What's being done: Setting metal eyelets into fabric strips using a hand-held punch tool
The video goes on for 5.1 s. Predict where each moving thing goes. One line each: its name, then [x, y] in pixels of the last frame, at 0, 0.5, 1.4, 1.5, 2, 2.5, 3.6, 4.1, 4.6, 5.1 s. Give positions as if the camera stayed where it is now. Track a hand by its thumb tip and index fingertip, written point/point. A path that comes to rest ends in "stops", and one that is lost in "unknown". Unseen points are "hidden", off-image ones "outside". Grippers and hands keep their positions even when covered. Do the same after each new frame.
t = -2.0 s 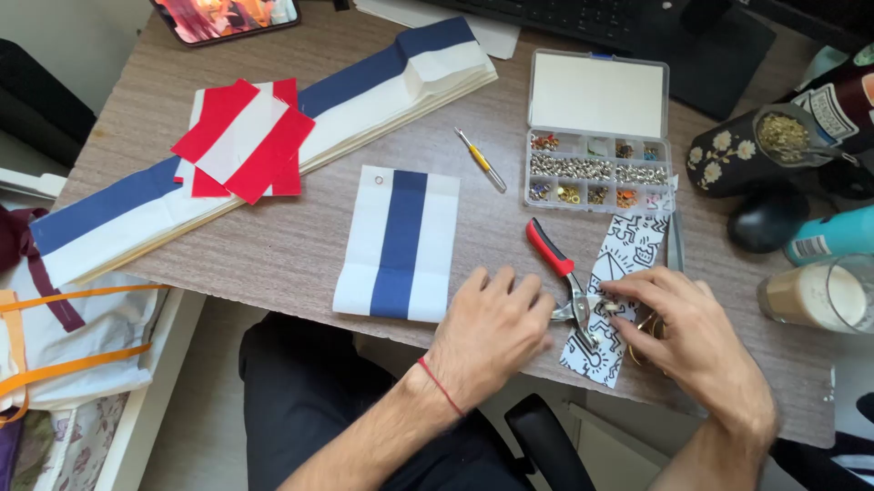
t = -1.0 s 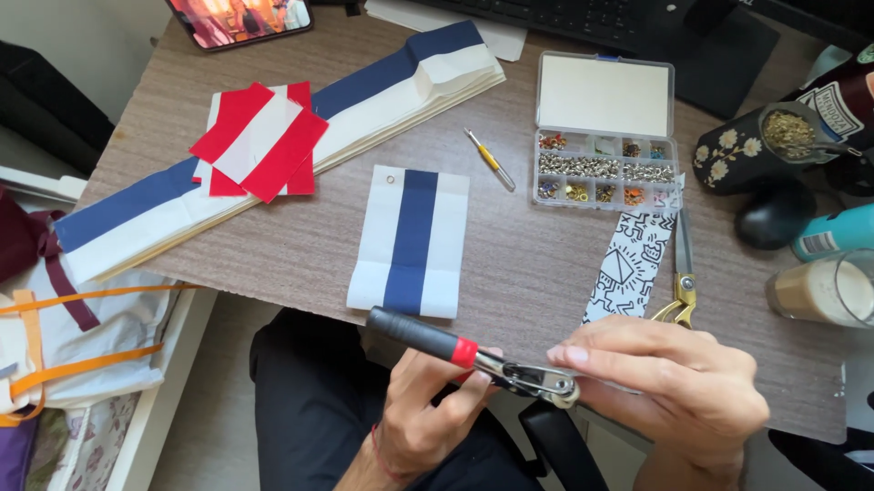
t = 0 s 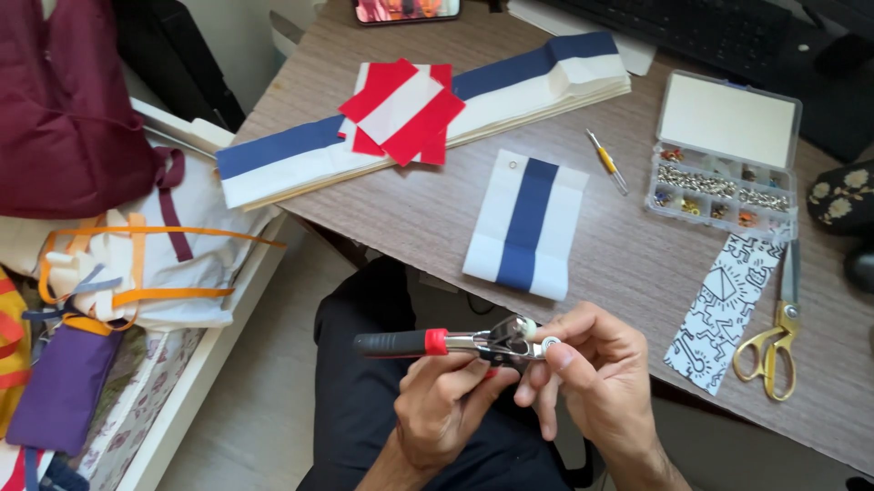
red and black handled eyelet pliers: [478, 346] [486, 351] [548, 332] [550, 315] [598, 317] [653, 295] [575, 363] [557, 365] [555, 375] [561, 379]
folded white fabric piece with a navy center stripe: [527, 224] [527, 224] [527, 224] [527, 224] [527, 224] [527, 223] [502, 226] [509, 228] stops
left hand: [509, 371]/[483, 366] [527, 394]/[498, 385] [545, 336]/[531, 317] [556, 333]/[533, 315] [626, 327]/[596, 319] [531, 247]/[466, 202] [508, 288]/[511, 289] [504, 296]/[510, 298] [509, 302]/[511, 304] [507, 303]/[511, 308]
right hand: [550, 344]/[539, 344] [521, 384]/[509, 366] [546, 353]/[524, 328] [540, 360]/[545, 275] [540, 363]/[592, 266] [604, 332]/[623, 245] [578, 405]/[544, 351] [547, 399]/[531, 345] [536, 404]/[530, 358] [539, 407]/[536, 372]

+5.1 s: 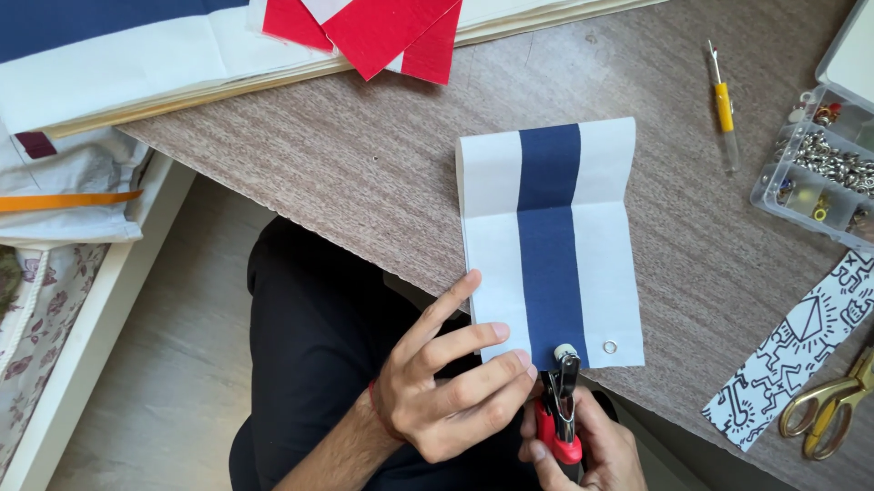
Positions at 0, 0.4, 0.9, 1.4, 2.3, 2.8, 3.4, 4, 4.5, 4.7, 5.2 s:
red and black handled eyelet pliers: [561, 409] [559, 409] [554, 406] [551, 409] [549, 409] [547, 408] [551, 405] [544, 384] [564, 414] [555, 415] [562, 417]
folded white fabric piece with a navy center stripe: [549, 245] [547, 244] [540, 245] [538, 245] [530, 247] [530, 247] [523, 250] [539, 233] [541, 280] [533, 283] [530, 298]
left hand: [525, 378]/[527, 375] [525, 379]/[525, 378] [527, 379]/[532, 377] [535, 368]/[535, 370] [535, 372]/[538, 375] [537, 369]/[541, 373] [548, 476]/[506, 456] [543, 478]/[532, 451] [553, 475]/[530, 441] [554, 474]/[527, 437] [549, 479]/[496, 456]
right hand: [529, 442]/[530, 393] [530, 436]/[532, 397] [527, 434]/[528, 395] [528, 434]/[524, 394] [528, 436]/[525, 393] [529, 435]/[525, 395] [521, 438]/[524, 406] [516, 423]/[518, 395] [508, 410]/[516, 429] [501, 406]/[553, 450] [521, 407]/[561, 456]

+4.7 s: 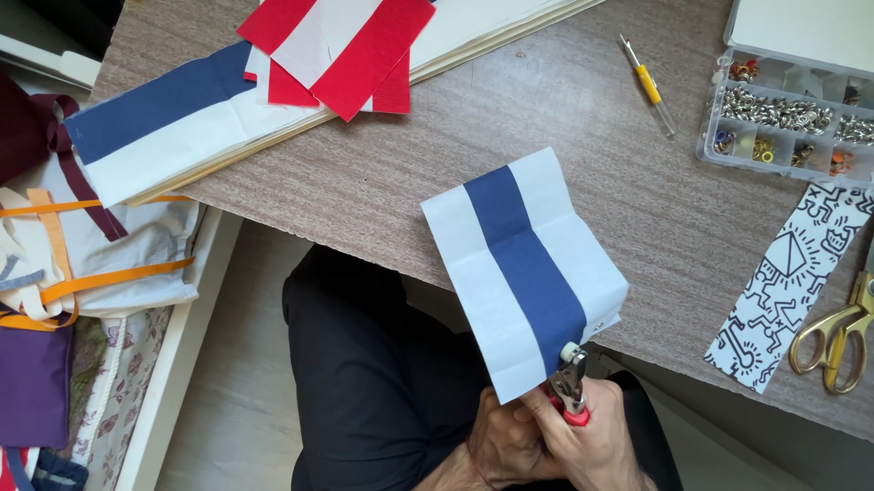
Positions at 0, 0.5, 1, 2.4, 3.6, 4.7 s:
red and black handled eyelet pliers: [572, 389] [580, 391] [572, 370] [565, 363] [696, 282] [684, 232]
folded white fabric piece with a navy center stripe: [527, 269] [527, 283] [525, 257] [528, 229] [506, 209] [524, 256]
left hand: [581, 445]/[552, 416] [576, 450]/[526, 439] [589, 442]/[541, 408] [525, 284]/[543, 271] [510, 286]/[522, 271] [523, 267]/[515, 267]
right hand: [519, 386]/[575, 421] [540, 387]/[583, 426] [529, 373]/[559, 400] [564, 420]/[521, 370] [644, 306]/[710, 233] [587, 293]/[605, 197]

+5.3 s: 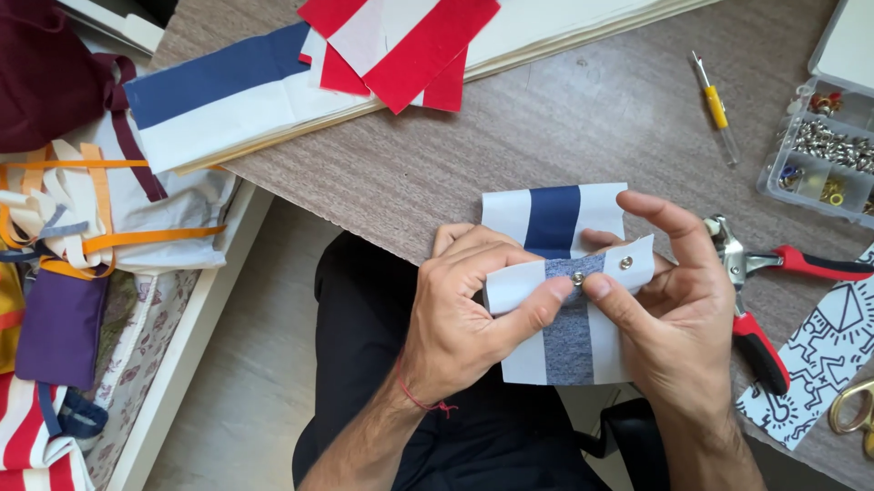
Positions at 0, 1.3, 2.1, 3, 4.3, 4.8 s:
folded white fabric piece with a navy center stripe: [563, 280] [560, 279] [575, 270] [583, 263] [599, 242] [586, 245]
left hand: [568, 287]/[546, 281] [557, 332]/[556, 304] [554, 321]/[556, 305] [549, 351]/[553, 321] [578, 363]/[566, 312] [552, 333]/[563, 317]
right hand: [587, 283]/[630, 203] [575, 323]/[575, 312] [571, 319]/[573, 308] [564, 343]/[568, 322] [738, 318]/[755, 286] [701, 322]/[746, 248]

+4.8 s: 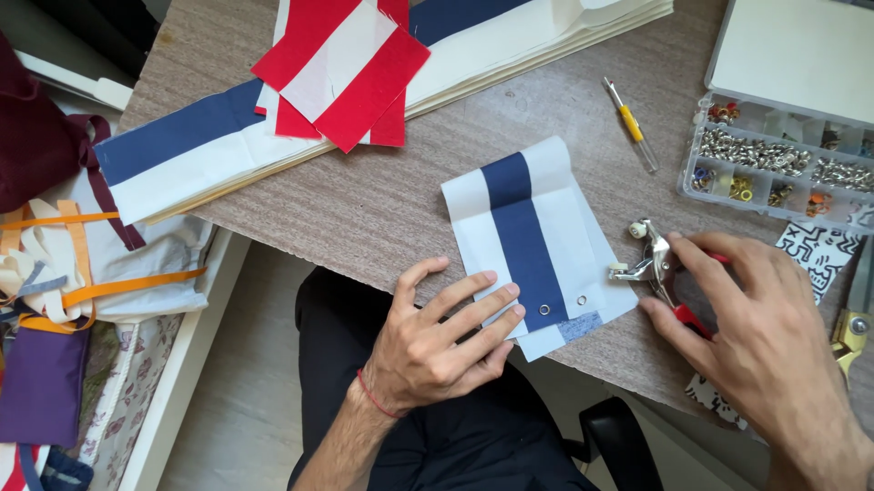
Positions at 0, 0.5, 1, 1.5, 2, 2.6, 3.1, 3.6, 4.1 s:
red and black handled eyelet pliers: [664, 269] [671, 269] [667, 329] [624, 468] [601, 406] [560, 415] [560, 394] stops
folded white fabric piece with a navy center stripe: [526, 245] [508, 243] [511, 240] [511, 240] [510, 233] [511, 249] [502, 259] [498, 263] [507, 268]
left hand: [510, 330]/[518, 315] [511, 330]/[510, 307] [580, 400]/[551, 323] [604, 473]/[608, 441] [532, 322]/[521, 310] [509, 350]/[515, 346] [500, 367]/[510, 369] [500, 375]/[510, 375] [503, 385]/[514, 381]
right hand: [650, 309]/[678, 238] [667, 330]/[698, 235] [645, 334]/[725, 305] [678, 490]/[613, 395] [593, 463]/[550, 408] [541, 467]/[514, 414] [537, 438]/[528, 416] [531, 430]/[527, 410] [532, 424]/[537, 422]

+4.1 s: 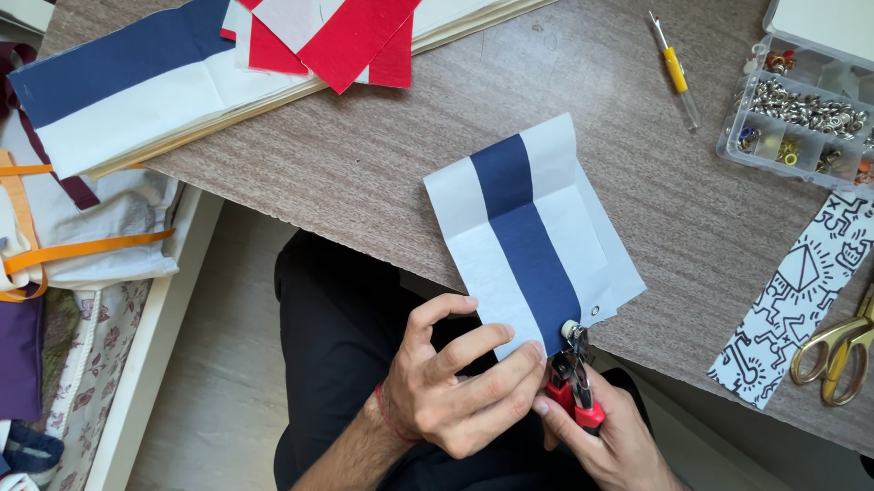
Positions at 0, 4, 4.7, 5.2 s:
red and black handled eyelet pliers: [574, 376] [598, 375] [580, 397] [583, 384]
folded white fabric piece with a navy center stripe: [527, 243] [521, 299] [538, 284] [533, 269]
right hand: [539, 403]/[543, 401] [540, 375]/[535, 377] [543, 419]/[538, 355] [551, 421]/[541, 348]

